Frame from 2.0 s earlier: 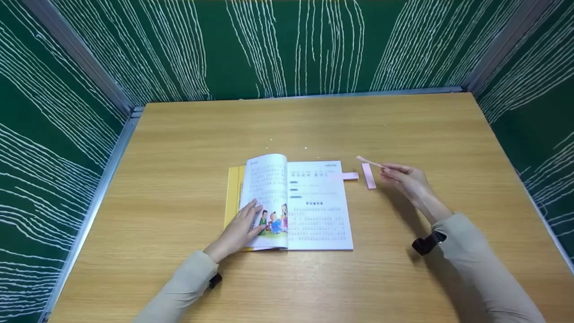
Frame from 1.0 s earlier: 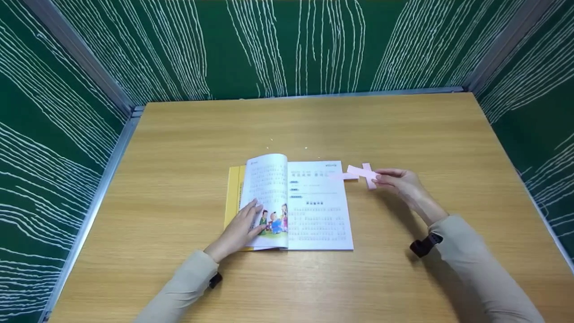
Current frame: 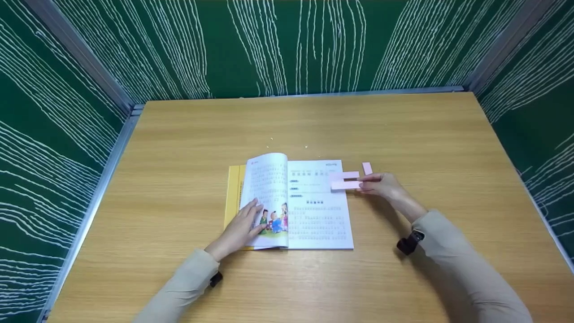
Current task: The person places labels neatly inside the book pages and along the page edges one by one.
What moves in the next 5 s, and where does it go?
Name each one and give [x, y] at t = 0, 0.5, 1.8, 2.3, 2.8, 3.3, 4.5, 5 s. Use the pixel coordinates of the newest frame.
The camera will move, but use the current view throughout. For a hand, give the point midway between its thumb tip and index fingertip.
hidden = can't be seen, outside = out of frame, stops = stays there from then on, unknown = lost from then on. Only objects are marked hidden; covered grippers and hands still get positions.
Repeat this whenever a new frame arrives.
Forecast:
right hand: [371, 182] [367, 184] [370, 185] [375, 182] [361, 185] [352, 196] unknown

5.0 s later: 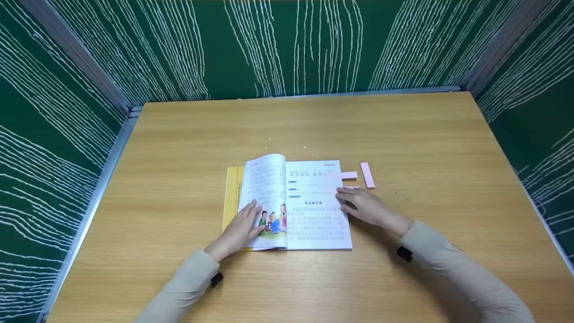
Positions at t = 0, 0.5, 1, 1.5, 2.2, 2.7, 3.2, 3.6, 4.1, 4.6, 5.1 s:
right hand: [349, 198] [363, 192] [373, 185] [379, 181] [379, 184] [379, 182] [380, 181] [381, 178] [382, 175] [388, 168] [390, 167]

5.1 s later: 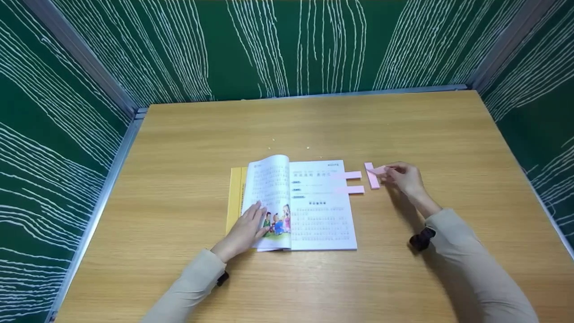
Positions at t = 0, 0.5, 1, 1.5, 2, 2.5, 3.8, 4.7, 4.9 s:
pink sticky label: [376, 170] [376, 170] [377, 167] [383, 165] [377, 163] [371, 166] [353, 191] [350, 203] [350, 204]
right hand: [395, 167] [395, 166] [399, 163] [405, 161] [401, 165] [394, 168] [377, 188] [372, 198] [372, 199]

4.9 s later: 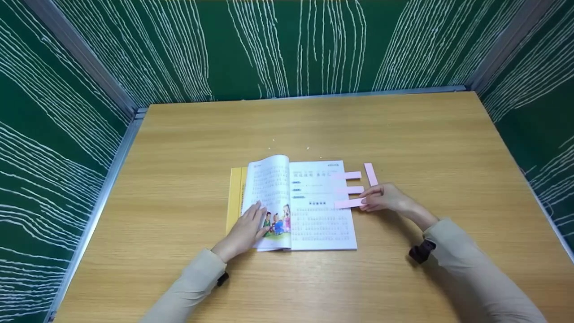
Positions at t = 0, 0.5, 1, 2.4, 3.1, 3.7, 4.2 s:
right hand: [372, 199] [373, 200] [372, 201] [358, 212] [351, 214] [350, 213] [367, 201]

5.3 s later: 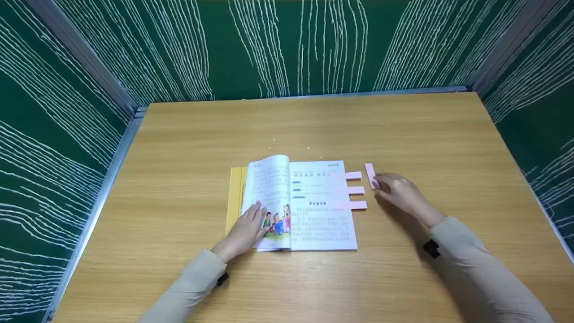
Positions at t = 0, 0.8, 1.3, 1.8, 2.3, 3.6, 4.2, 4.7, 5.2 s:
pink sticky label: [370, 174] [370, 174] [370, 174] [371, 175] [372, 175] [376, 170] [379, 169] [380, 167] [383, 164]
right hand: [385, 183] [384, 183] [385, 182] [386, 181] [386, 178] [395, 167] [396, 166] [400, 166] [404, 164]

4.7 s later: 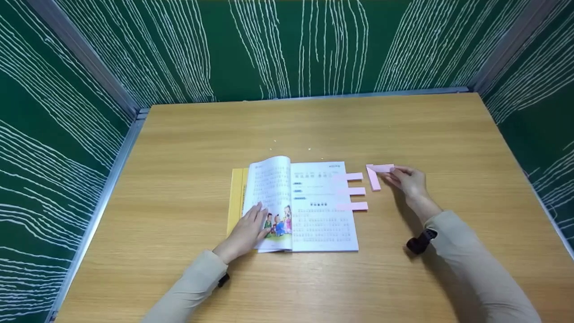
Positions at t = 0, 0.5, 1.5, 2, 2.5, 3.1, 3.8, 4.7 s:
pink sticky label: [381, 168] [384, 165] [377, 165] [371, 169] [364, 173] [362, 179] [357, 195] [356, 214]
right hand: [401, 166] [406, 165] [402, 165] [398, 169] [392, 175] [390, 179] [381, 193] [380, 209]

